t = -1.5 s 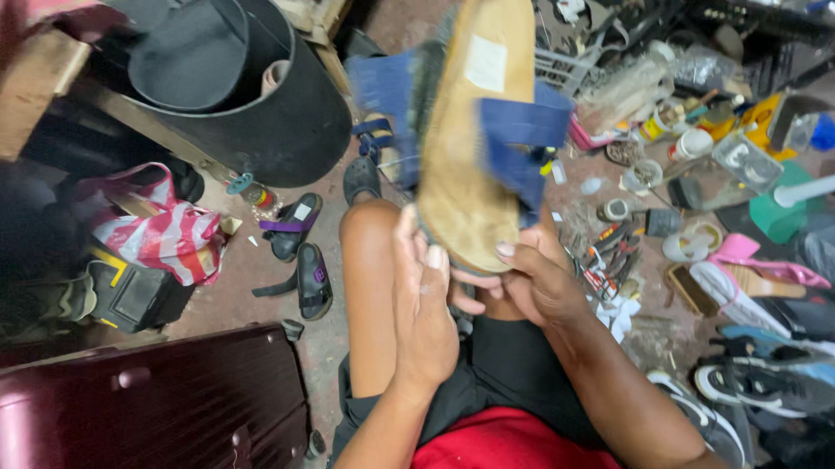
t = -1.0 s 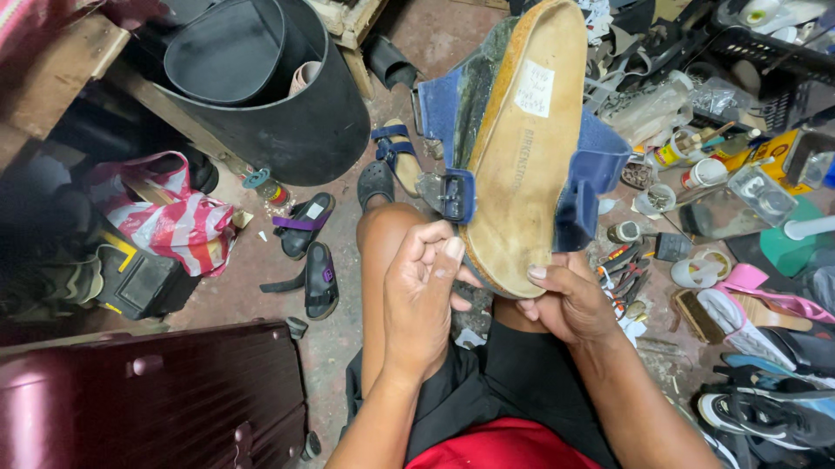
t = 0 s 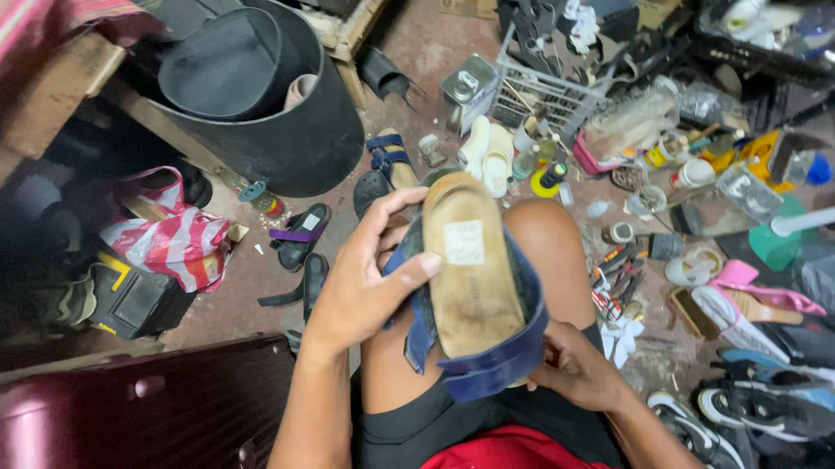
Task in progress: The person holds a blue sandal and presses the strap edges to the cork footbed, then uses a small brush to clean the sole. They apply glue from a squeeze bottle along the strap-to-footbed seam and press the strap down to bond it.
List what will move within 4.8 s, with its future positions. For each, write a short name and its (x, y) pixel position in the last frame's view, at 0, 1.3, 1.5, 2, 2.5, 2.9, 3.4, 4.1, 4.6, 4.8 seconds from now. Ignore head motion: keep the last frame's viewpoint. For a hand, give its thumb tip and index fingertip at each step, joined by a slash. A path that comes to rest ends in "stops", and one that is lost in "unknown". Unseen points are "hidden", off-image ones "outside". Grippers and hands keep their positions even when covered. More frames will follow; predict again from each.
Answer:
blue sandal with cork footbed: (472, 287) (492, 337) (496, 329) (497, 328) (491, 321) (495, 324) (501, 317) (515, 320) (513, 308) (517, 315)
left hand: (434, 262)/(423, 199) (478, 296)/(490, 277) (493, 294)/(487, 270) (520, 297)/(487, 284) (510, 299)/(482, 265) (487, 287)/(480, 258) (497, 281)/(487, 259) (498, 287)/(489, 261) (500, 273)/(484, 254) (509, 275)/(477, 257)
right hand: (527, 370)/(511, 338) (525, 329)/(545, 326) (527, 321)/(532, 313) (523, 323)/(520, 306) (526, 312)/(541, 311) (530, 309)/(543, 310) (551, 315)/(540, 298) (529, 264)/(522, 267) (526, 255)/(518, 258) (533, 255)/(526, 256)

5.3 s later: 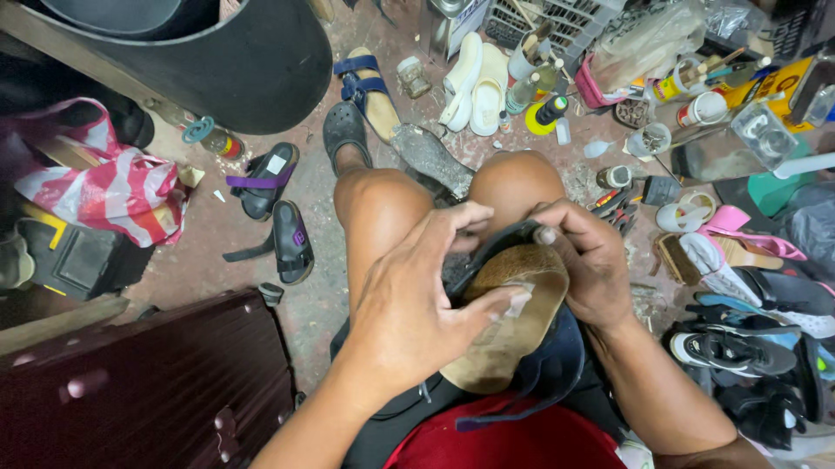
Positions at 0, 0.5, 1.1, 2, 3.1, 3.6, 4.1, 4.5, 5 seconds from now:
blue sandal with cork footbed: (513, 326) (503, 335) (510, 324) (517, 324) (516, 331) (502, 333) (505, 315) (505, 307) (505, 326)
left hand: (523, 304)/(480, 217) (521, 296)/(495, 250) (518, 284)/(496, 254) (501, 289)/(485, 261) (513, 303)/(489, 261) (500, 313)/(480, 263) (497, 290)/(484, 246) (500, 285)/(486, 243) (500, 318)/(488, 267)
right hand: (539, 229)/(531, 235) (515, 257)/(509, 259) (519, 254)/(508, 258) (518, 262)/(505, 262) (524, 297)/(509, 271) (507, 319)/(491, 276) (506, 272)/(504, 258) (507, 270)/(500, 260) (509, 302)/(505, 279)

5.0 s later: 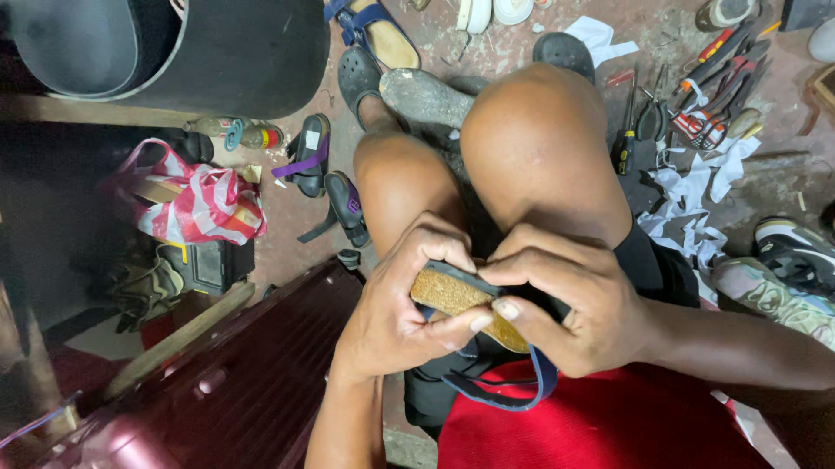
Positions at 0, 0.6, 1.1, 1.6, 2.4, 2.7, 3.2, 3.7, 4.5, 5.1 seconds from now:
blue sandal with cork footbed: (493, 328) (499, 324) (499, 321) (478, 305) (465, 355) (460, 357) (485, 278) (482, 278) (495, 169) (497, 133)
left hand: (493, 315)/(464, 264) (501, 300)/(467, 247) (516, 302)/(476, 232) (475, 277)/(448, 229) (401, 335)/(406, 262) (398, 351)/(405, 288) (372, 267)/(382, 245) (463, 259)/(453, 231) (553, 308)/(563, 293) (564, 304)/(536, 268)
right hand: (498, 298)/(488, 273) (506, 243)/(496, 250) (500, 245)/(505, 249) (514, 235)/(485, 230) (490, 282)/(463, 261) (466, 317)/(430, 237) (531, 273)/(495, 156) (504, 276)/(503, 158) (626, 228)/(556, 162) (588, 263)/(570, 158)

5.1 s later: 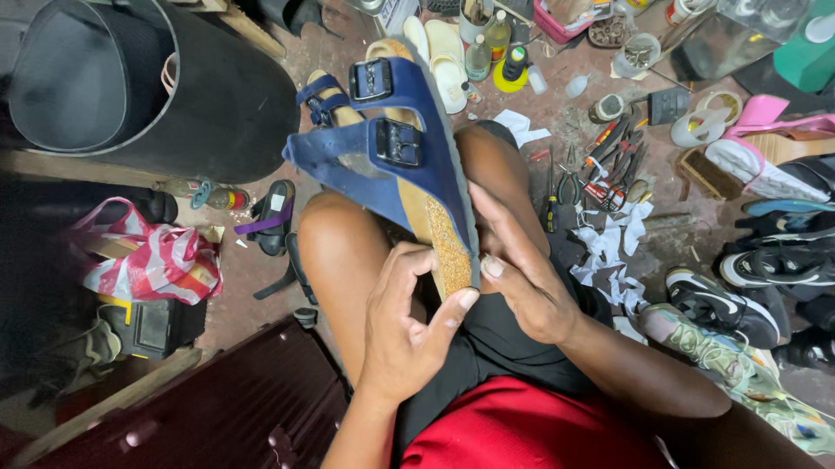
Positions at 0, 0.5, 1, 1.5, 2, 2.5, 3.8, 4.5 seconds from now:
blue sandal with cork footbed: (411, 163) (399, 169) (405, 177) (394, 182) (373, 199) (381, 199) (391, 196) (388, 196)
left hand: (469, 292)/(444, 261) (462, 280)/(450, 264) (495, 285)/(457, 250) (470, 276)/(444, 272) (414, 244)/(409, 231) (414, 238)/(413, 232) (429, 235)/(425, 239) (405, 242)/(421, 272)
right hand: (487, 261)/(472, 187) (476, 260)/(464, 196) (489, 230)/(464, 189) (480, 253)/(459, 201) (457, 271)/(444, 208) (474, 281)/(476, 240) (479, 264)/(484, 251) (466, 269)/(478, 259)

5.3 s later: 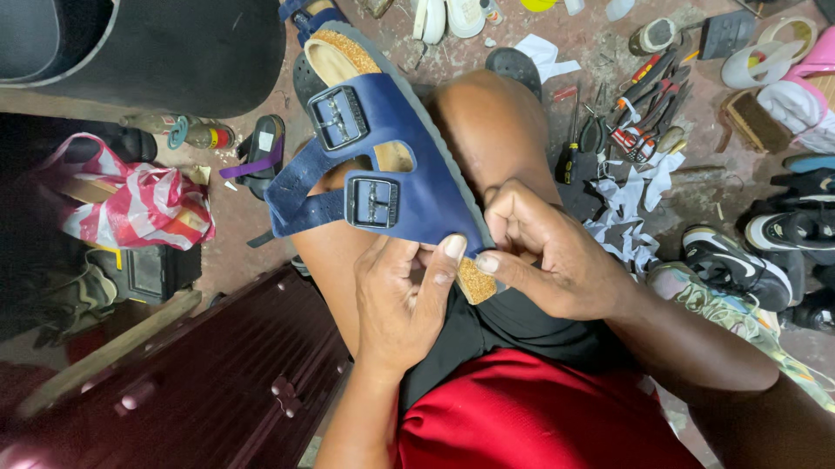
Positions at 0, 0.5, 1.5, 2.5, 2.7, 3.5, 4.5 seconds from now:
blue sandal with cork footbed: (398, 163) (389, 164) (413, 231) (461, 179) (453, 169) (402, 207) (379, 237)
left hand: (455, 240)/(449, 241) (460, 241)/(447, 242) (492, 382)/(455, 314) (418, 313)/(407, 309) (473, 321)/(461, 325) (415, 312)/(460, 293) (335, 357)/(289, 306)
right hand: (484, 266)/(499, 245) (479, 259)/(498, 247) (518, 229)/(454, 203) (517, 187)/(446, 177) (521, 182)/(438, 185) (472, 217)/(368, 214) (465, 200)/(392, 194)

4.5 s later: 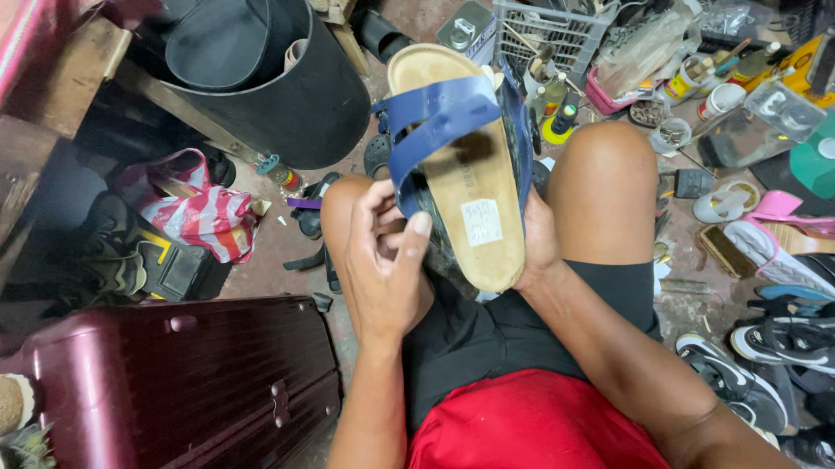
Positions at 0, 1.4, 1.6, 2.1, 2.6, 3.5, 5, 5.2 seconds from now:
blue sandal with cork footbed: (463, 167) (453, 177) (449, 156) (479, 29) (413, 133) (450, 158) stops
left hand: (424, 223)/(400, 188) (368, 151)/(384, 140) (359, 132)/(374, 120) (313, 78)/(334, 64) (263, 117)/(289, 98) (397, 124)/(404, 123) (341, 169)/(335, 166) (353, 169)/(347, 161)
right hand: (516, 170)/(468, 160) (524, 163)/(506, 172) (534, 170)/(487, 189) (518, 12)/(499, 24) (435, 162)/(423, 125) (674, 225)/(683, 199) (572, 316)/(570, 324) (546, 296)/(543, 299)

